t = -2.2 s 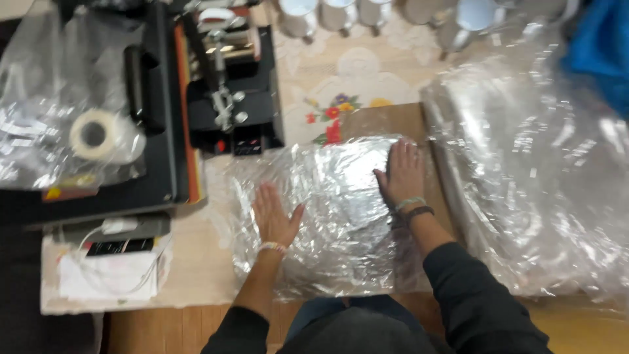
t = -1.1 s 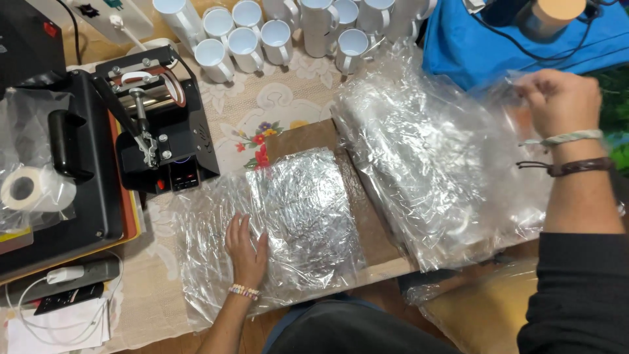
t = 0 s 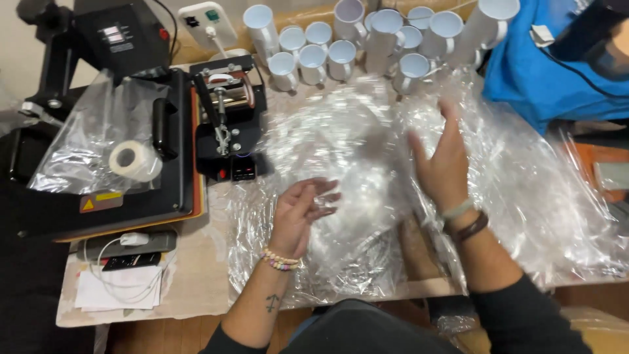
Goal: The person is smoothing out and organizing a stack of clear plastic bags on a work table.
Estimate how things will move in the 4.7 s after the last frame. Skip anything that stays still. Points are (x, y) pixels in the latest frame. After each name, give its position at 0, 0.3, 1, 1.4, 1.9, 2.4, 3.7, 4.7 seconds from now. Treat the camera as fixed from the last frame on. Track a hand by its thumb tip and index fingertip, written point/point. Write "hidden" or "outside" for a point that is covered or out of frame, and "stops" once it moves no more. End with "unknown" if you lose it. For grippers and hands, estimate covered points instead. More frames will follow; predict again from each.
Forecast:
clear plastic bag: (339, 167) (270, 169) (307, 213) (324, 207) (309, 208) (339, 193) (339, 189) (308, 150)
left hand: (311, 187)/(322, 180) (273, 193)/(273, 192) (288, 182)/(314, 188) (326, 194)/(322, 193) (215, 195)/(220, 195) (265, 236)/(268, 216) (217, 158)/(219, 159) (171, 111)/(159, 109)
right hand: (406, 135)/(440, 102) (430, 177)/(464, 166) (326, 220)/(319, 180) (308, 225)/(330, 184) (417, 165)/(407, 165) (443, 136)/(432, 146) (466, 186)/(451, 193) (448, 25)/(459, 20)

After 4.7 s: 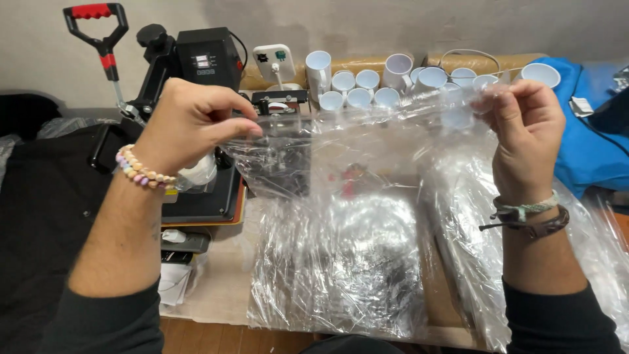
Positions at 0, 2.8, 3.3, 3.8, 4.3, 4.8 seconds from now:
clear plastic bag: (364, 177) (501, 181) (479, 216) (453, 207) (363, 221) (382, 200)
left hand: (263, 128)/(255, 125) (340, 141)/(349, 148) (313, 149)/(328, 157) (285, 147)/(293, 144) (355, 183)/(374, 157) (266, 187)/(276, 154)

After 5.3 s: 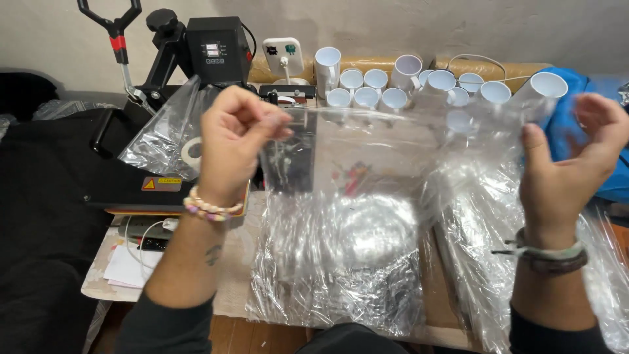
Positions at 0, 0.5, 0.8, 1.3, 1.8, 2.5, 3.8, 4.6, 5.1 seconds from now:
clear plastic bag: (393, 182) (385, 211) (385, 212) (396, 224) (389, 215) (395, 214) (441, 198) (390, 194) (417, 183)
left hand: (282, 114)/(267, 117) (372, 176)/(369, 154) (358, 165)/(364, 160) (383, 181)/(383, 177) (374, 173)/(380, 174) (392, 176)/(390, 172) (262, 145)/(268, 140) (378, 153)/(380, 138) (286, 165)/(292, 160)
right hand: (528, 126)/(583, 103) (422, 163)/(427, 156) (411, 186)/(427, 169) (445, 176)/(415, 182) (443, 185)/(427, 180) (423, 178)/(434, 173) outside/(625, 126) (429, 139)/(430, 142) (592, 99)/(576, 103)

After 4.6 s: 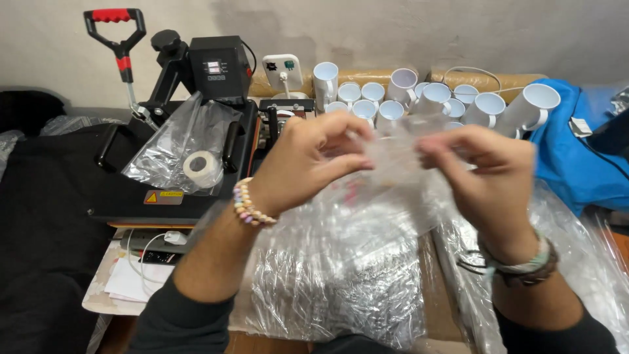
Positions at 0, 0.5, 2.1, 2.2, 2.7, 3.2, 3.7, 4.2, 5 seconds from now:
clear plastic bag: (383, 197) (413, 186) (434, 175) (417, 182) (355, 239) (340, 271) (347, 276) (340, 273) (340, 273)
left hand: (372, 158)/(374, 144) (284, 171)/(290, 167) (248, 197)/(254, 196) (228, 189)/(235, 193) (187, 207)/(194, 215) (252, 207)/(253, 208) (268, 215)/(266, 218) (350, 245)/(351, 229) (291, 228)/(272, 211)
right hand: (421, 144)/(422, 147) (578, 104)/(563, 108) (616, 122)/(596, 144) (607, 126)/(589, 111) (514, 205)/(508, 211) (427, 214)/(431, 221) (421, 226)/(426, 233) (363, 246)/(361, 228) (385, 236)/(407, 219)

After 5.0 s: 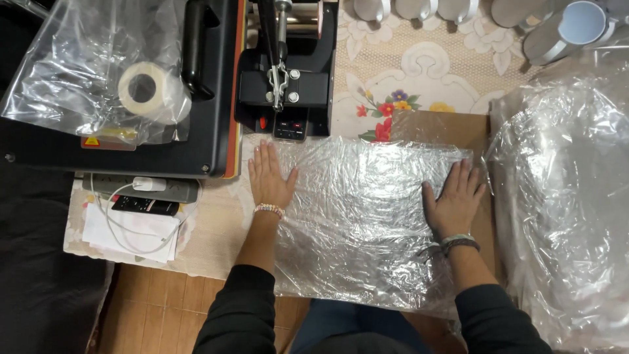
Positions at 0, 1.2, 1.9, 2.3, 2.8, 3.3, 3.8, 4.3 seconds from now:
clear plastic bag: hidden hidden hidden (572, 216) (578, 217) outside (604, 158) (529, 228)
left hand: (298, 168)/(271, 144) (314, 247)/(296, 215) (351, 255)/(340, 213) (353, 252)/(340, 211) (375, 239)/(372, 201) (424, 230)/(403, 182) (559, 252)/(574, 250) (457, 288)/(480, 210)
right hand: (422, 185)/(456, 163) (440, 255)/(459, 228) outside outside (536, 229)/(546, 208) outside outside (502, 290)/(514, 289)

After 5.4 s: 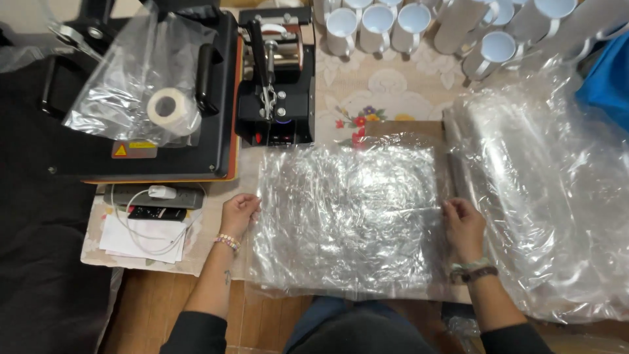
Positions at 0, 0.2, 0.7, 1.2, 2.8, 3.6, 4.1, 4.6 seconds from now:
clear plastic bag: hidden hidden hidden hidden (549, 187) outside outside outside
left hand: (259, 200)/(257, 198) (261, 201)/(263, 201) (262, 198)/(260, 203) (356, 242)/(360, 223) (349, 190)/(337, 166) (352, 187)/(340, 159) (473, 186)/(443, 130) (499, 135)/(532, 95)
right hand: (445, 202)/(445, 201) (433, 205)/(435, 207) (429, 208)/(434, 212) (355, 238)/(349, 215) (546, 157)/(604, 143) unknown

